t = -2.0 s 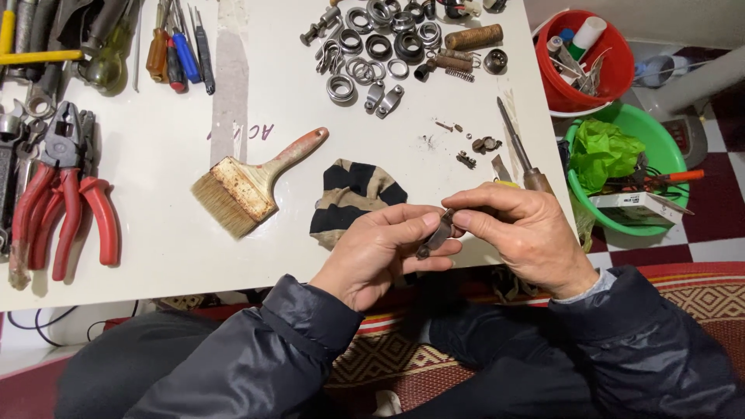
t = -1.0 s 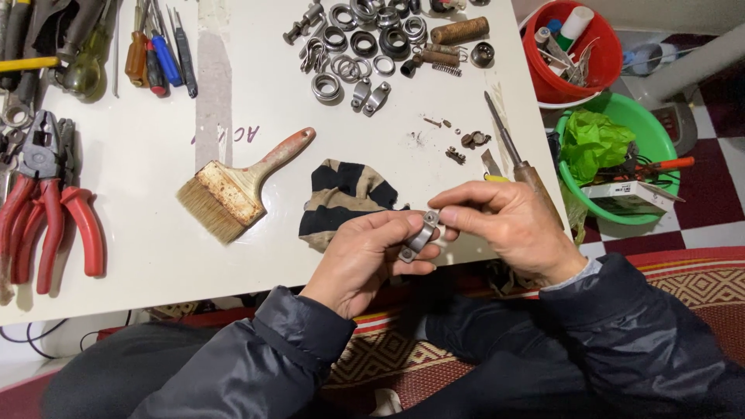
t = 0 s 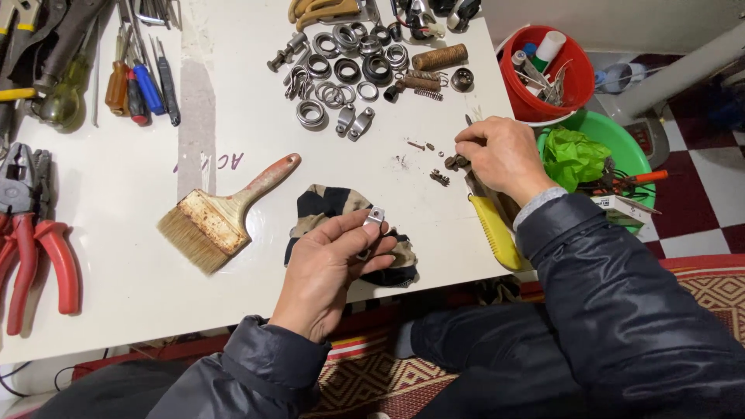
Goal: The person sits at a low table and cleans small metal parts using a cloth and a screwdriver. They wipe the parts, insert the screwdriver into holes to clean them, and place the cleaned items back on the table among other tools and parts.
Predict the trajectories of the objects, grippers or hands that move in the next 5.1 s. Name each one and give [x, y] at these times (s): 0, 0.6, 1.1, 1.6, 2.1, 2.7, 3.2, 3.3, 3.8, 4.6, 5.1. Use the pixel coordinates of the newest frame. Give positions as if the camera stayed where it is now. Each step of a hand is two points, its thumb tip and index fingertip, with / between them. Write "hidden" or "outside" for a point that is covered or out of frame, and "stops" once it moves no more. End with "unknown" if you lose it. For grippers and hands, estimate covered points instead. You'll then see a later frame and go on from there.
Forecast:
curved metal clamp with square end: [370, 232] [368, 229] [303, 194] [247, 179] [233, 175] [291, 160] [323, 163] [320, 163] [302, 163] [294, 145] [248, 141]
black and beige striped cloth: [343, 225] [343, 225] [339, 236] [399, 141] [352, 194] [359, 205] stops
left hand: [375, 225]/[375, 216] [372, 223]/[371, 215] [304, 192]/[303, 180] [245, 180]/[246, 162] [234, 180]/[235, 155] [287, 163]/[290, 145] [319, 164]/[326, 149] [317, 165]/[322, 149] [297, 168]/[305, 149] [292, 151]/[295, 133] [245, 145]/[250, 128]
right hand: [461, 145]/[457, 137] [465, 178]/[462, 167] [351, 284]/[346, 210] [417, 154]/[413, 145] [360, 208]/[367, 193] [518, 186]/[521, 183] [489, 236]/[517, 222] [483, 241]/[512, 229] [485, 233]/[513, 231] [474, 175]/[470, 174] [499, 169]/[500, 175]

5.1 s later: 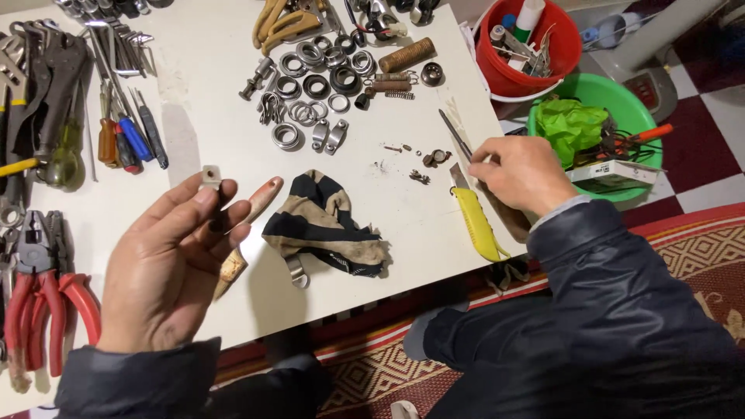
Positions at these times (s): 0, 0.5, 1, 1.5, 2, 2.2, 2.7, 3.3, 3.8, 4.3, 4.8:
curved metal clamp with square end: [212, 192] [247, 201] [296, 195] [329, 197] [337, 195] [338, 194] [339, 192] [348, 195] [349, 194] [354, 192] [360, 188]
small dark screw: hidden hidden hidden hidden hidden hidden [435, 134] [352, 187] [352, 181] [357, 181] [364, 175]
left hand: [209, 197]/[214, 179] [250, 203]/[247, 189] [297, 197]/[293, 188] [328, 199]/[330, 189] [336, 196]/[338, 186] [337, 197]/[338, 187] [339, 194]/[344, 183] [352, 199]/[354, 182] [355, 202]/[356, 179] [359, 198]/[360, 182] [366, 202]/[361, 177]
right hand: [470, 165]/[474, 169] [474, 201]/[487, 198] [489, 169]/[492, 167] [457, 152]/[449, 152] [451, 155]/[446, 154] [450, 156]/[445, 155] [438, 141]/[441, 137] [357, 196]/[360, 184] [359, 183]/[355, 179] [364, 183]/[359, 175] [370, 176]/[369, 169]

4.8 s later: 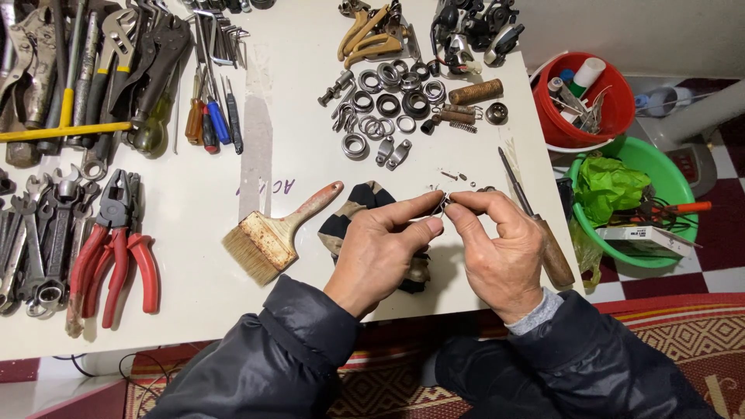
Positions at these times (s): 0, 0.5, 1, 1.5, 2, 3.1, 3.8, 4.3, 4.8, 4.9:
curved metal clamp with square end: [438, 211] [438, 212] [437, 212] [441, 214] [441, 215] [440, 219] [427, 204] [421, 198] [410, 186] [410, 185]
wooden-handled screwdriver: [534, 218] [534, 218] [534, 218] [534, 218] [534, 218] [534, 218] [534, 219] [559, 204] [520, 242] [520, 241]
small dark screw: [446, 200] [446, 202] [444, 201] [447, 205] [447, 207] [444, 209] [432, 185] [426, 180] [415, 166] [414, 166]
left hand: [441, 225]/[436, 200] [438, 222]/[434, 194] [435, 223]/[434, 198] [439, 223]/[439, 197] [440, 225]/[438, 197] [441, 224]/[442, 208] [421, 203]/[429, 188] [415, 198]/[424, 183] [403, 187]/[407, 168] [404, 188]/[408, 168]
right hand: [452, 202]/[452, 195] [461, 198]/[449, 208] [453, 199]/[447, 212] [459, 196]/[448, 219] [457, 201]/[448, 215] [456, 202]/[446, 222] [540, 232]/[552, 219] [563, 230]/[568, 216] [532, 275]/[540, 241] [532, 275]/[540, 241]

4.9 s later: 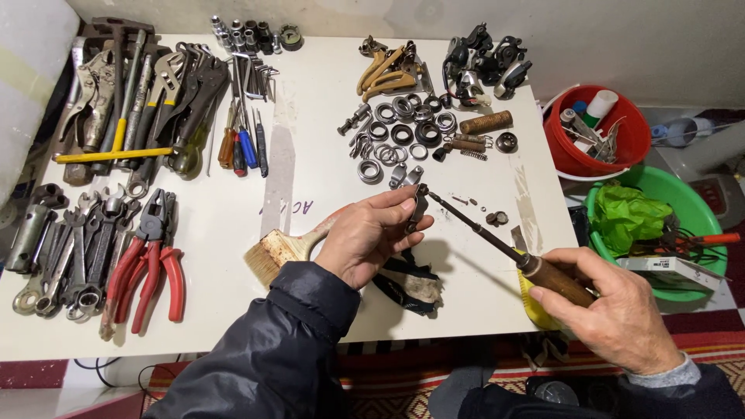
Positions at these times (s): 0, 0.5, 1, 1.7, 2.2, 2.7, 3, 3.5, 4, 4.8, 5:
curved metal clamp with square end: [418, 206] [413, 206] [419, 211] [421, 215] [421, 216] [423, 217] [426, 218] [426, 220] [430, 221] [410, 212] [411, 208]
wooden-handled screwdriver: [525, 262] [527, 257] [527, 274] [528, 280] [523, 284] [524, 284] [524, 287] [525, 287] [525, 291] [558, 269] [577, 259]
small dark screw: [423, 189] [421, 195] [427, 203] [429, 207] [428, 208] [430, 210] [433, 210] [435, 212] [437, 212] [414, 204] [415, 202]
left hand: [412, 208]/[418, 191] [412, 208]/[416, 192] [416, 216]/[424, 199] [418, 220]/[425, 202] [417, 219]/[424, 203] [418, 222]/[427, 206] [420, 223]/[429, 207] [421, 224]/[429, 208] [425, 224]/[432, 211] [418, 216]/[413, 203] [418, 216]/[409, 197]
right hand: [537, 296]/[545, 263] [538, 282]/[546, 254] [535, 304]/[543, 291] [532, 314]/[543, 292] [540, 309]/[529, 308] [537, 306]/[519, 273] [537, 306]/[518, 307] [532, 314]/[516, 274] [525, 323]/[530, 290] [573, 284]/[546, 260] [596, 277]/[568, 249]

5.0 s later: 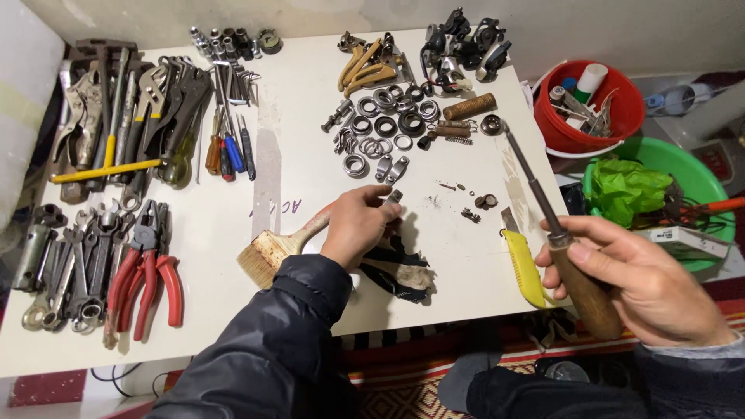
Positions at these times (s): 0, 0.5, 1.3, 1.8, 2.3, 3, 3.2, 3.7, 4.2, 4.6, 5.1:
curved metal clamp with square end: [393, 199] [413, 166] [408, 169] stops
curved metal clamp with rounded ends: hidden hidden hidden hidden hidden [344, 281] [344, 281] [344, 281] [347, 277] [374, 290] [392, 298]
black and beige striped cloth: [397, 265] [397, 265] [397, 265] [397, 265] [393, 245] [433, 257] [439, 247] [405, 256] [401, 264] [410, 254] [458, 242]
wooden-handled screwdriver: [558, 235] [586, 234] [595, 219] [544, 226] [546, 226] [540, 229] stops
left hand: [400, 206]/[392, 189] [406, 185]/[406, 182] [408, 174]/[400, 175] [416, 252]/[411, 231] [397, 261]/[397, 261] [426, 286]/[421, 274] [396, 260]/[406, 222] [345, 247]/[335, 232] [351, 285]/[333, 278] [382, 286]/[375, 281] [393, 303]/[390, 295]
right hand: [576, 252]/[549, 226] [603, 250]/[579, 219] [588, 228]/[589, 209] [537, 238]/[548, 215] [536, 228]/[547, 215] [428, 281]/[426, 242] [442, 267]/[441, 234] [425, 292]/[401, 262] [392, 306]/[404, 267] [396, 285]/[399, 241] [443, 241]/[442, 232]

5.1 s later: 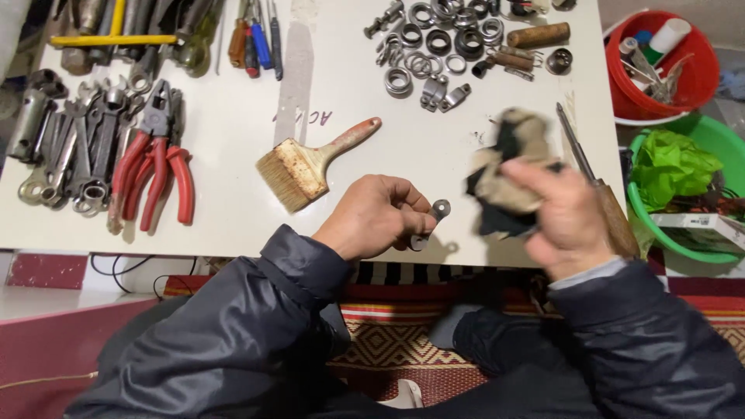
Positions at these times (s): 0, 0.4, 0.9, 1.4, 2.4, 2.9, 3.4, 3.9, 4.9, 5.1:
curved metal clamp with rounded ends: [431, 223] [423, 229] [430, 195] hidden hidden hidden [456, 206] [456, 203] [429, 171] [427, 167]
black and beige striped cloth: [511, 177] [455, 202] [490, 191] [479, 190] [479, 204] [482, 190] [529, 177] [534, 172] [444, 200] [447, 206]
left hand: [432, 229]/[428, 221] [423, 228]/[423, 225] [434, 191]/[425, 191] [443, 173]/[450, 192] [445, 217]/[453, 212] [438, 216]/[446, 207] [447, 223]/[454, 218] [445, 221]/[451, 216] [421, 191]/[423, 178] [420, 184]/[420, 172]
right hand: [505, 168]/[504, 159] [450, 216]/[452, 204] [494, 186]/[477, 141] [460, 215]/[469, 176] [489, 207]/[478, 186] [480, 216]/[474, 177] [525, 173]/[529, 143] [531, 165]/[535, 137] [434, 221]/[448, 181] [422, 232]/[444, 184]

